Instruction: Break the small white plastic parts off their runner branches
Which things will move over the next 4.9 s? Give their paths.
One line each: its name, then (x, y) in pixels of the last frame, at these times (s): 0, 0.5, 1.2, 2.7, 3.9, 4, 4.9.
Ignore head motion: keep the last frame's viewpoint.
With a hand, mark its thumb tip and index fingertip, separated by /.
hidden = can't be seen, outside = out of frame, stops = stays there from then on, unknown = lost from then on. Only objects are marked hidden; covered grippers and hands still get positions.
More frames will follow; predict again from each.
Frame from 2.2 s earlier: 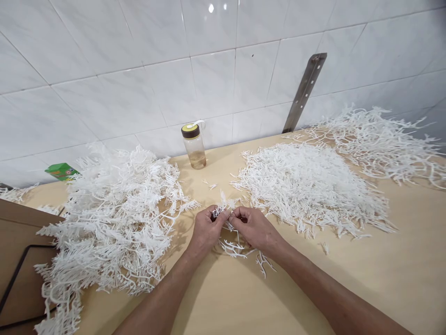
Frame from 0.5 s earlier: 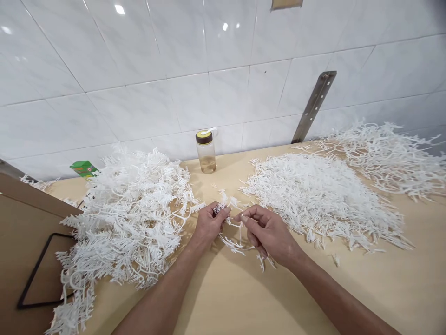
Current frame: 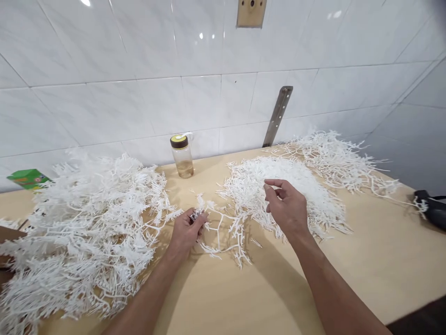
white plastic runner branch: (223, 233) (214, 250) (217, 254) (216, 251) (222, 238) (220, 240) (216, 245)
right hand: (265, 185)/(265, 184) (207, 226)/(210, 230) (211, 231)/(212, 236) (218, 229)/(220, 229) (235, 207)/(232, 202) (225, 213)/(224, 209) (216, 215)/(219, 220)

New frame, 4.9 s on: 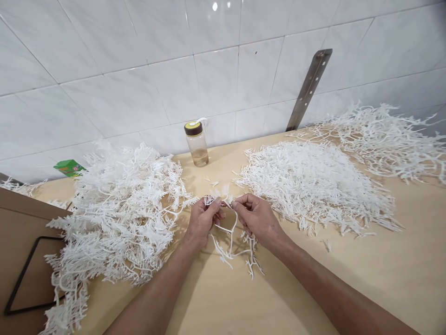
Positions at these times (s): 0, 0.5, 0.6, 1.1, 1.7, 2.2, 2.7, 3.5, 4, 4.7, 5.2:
white plastic runner branch: (232, 233) (228, 236) (226, 236) (219, 237) (221, 237) (226, 237) (228, 237) (235, 246) (237, 247) stops
left hand: (222, 198)/(222, 207) (226, 200)/(221, 215) (224, 199)/(224, 212) (222, 205)/(220, 210) (221, 204)/(223, 205) (225, 203)/(223, 210) (229, 206)/(225, 215) (236, 213)/(234, 213) (238, 215)/(238, 218) (240, 217)/(238, 222) (234, 213)/(235, 213)
right hand: (232, 203)/(235, 208) (230, 210)/(228, 214) (232, 213)/(233, 220) (230, 227)/(228, 232) (230, 214)/(229, 217) (234, 207)/(239, 215) (238, 202)/(238, 206) (236, 208)/(238, 213) (240, 209)/(239, 213) (256, 196)/(253, 201) (240, 211)/(239, 215)

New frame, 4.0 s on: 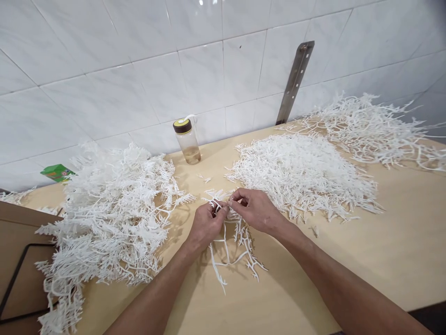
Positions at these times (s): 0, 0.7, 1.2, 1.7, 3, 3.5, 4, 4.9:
right hand: (231, 203)/(230, 207) (247, 189)/(244, 195) (231, 205)/(231, 209) (236, 203)/(234, 209) (235, 202)/(236, 209) (234, 203)/(235, 210) stops

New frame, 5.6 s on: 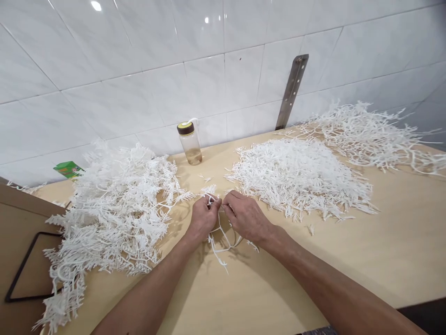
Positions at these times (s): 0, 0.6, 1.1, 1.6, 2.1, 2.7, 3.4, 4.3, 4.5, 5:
white plastic runner branch: (223, 233) (223, 223) (223, 226) (223, 227) (222, 222) (223, 224) (220, 224) (222, 218) (219, 221) (223, 221)
left hand: (221, 200)/(220, 207) (221, 195)/(216, 205) (223, 196)/(222, 202) (221, 196)/(220, 204) (220, 193)/(216, 203) (223, 194)/(219, 200) (219, 192)/(215, 200) (213, 189)/(220, 197) (214, 189)/(219, 197) (216, 191)/(218, 199)
right hand: (227, 205)/(225, 212) (252, 178)/(252, 179) (226, 198)/(227, 203) (226, 200)/(224, 204) (249, 182)/(246, 178) (225, 199)/(226, 202) (224, 201)/(225, 206) (245, 182)/(243, 180) (224, 197)/(221, 195) (223, 199)/(220, 199)

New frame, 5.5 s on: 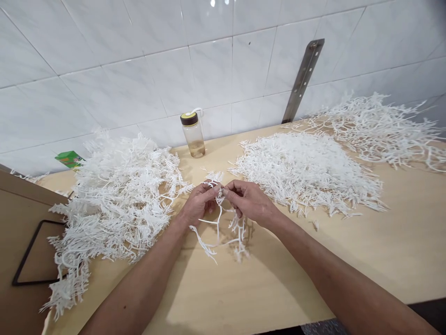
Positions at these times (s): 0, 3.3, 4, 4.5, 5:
left hand: (223, 188)/(223, 190) (237, 198)/(227, 204) (235, 195)/(228, 204) (236, 194)/(228, 204) (241, 205)/(227, 208)
right hand: (224, 191)/(226, 199) (237, 193)/(238, 200) (239, 195)/(236, 197) (238, 194)/(236, 200) (240, 194)/(238, 200)

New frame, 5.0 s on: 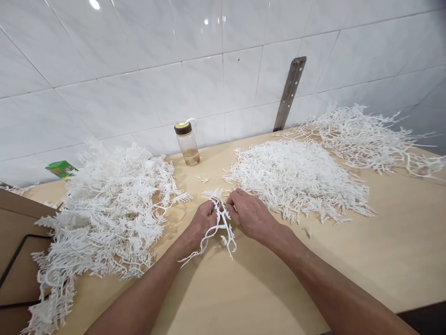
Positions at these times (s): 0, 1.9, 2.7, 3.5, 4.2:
white plastic runner branch: (219, 226) hidden (218, 218) (214, 219) (211, 216)
right hand: (234, 202)/(232, 209) (243, 187)/(239, 181) (219, 201)/(226, 202) (224, 205)/(224, 209) (221, 214)/(219, 222)

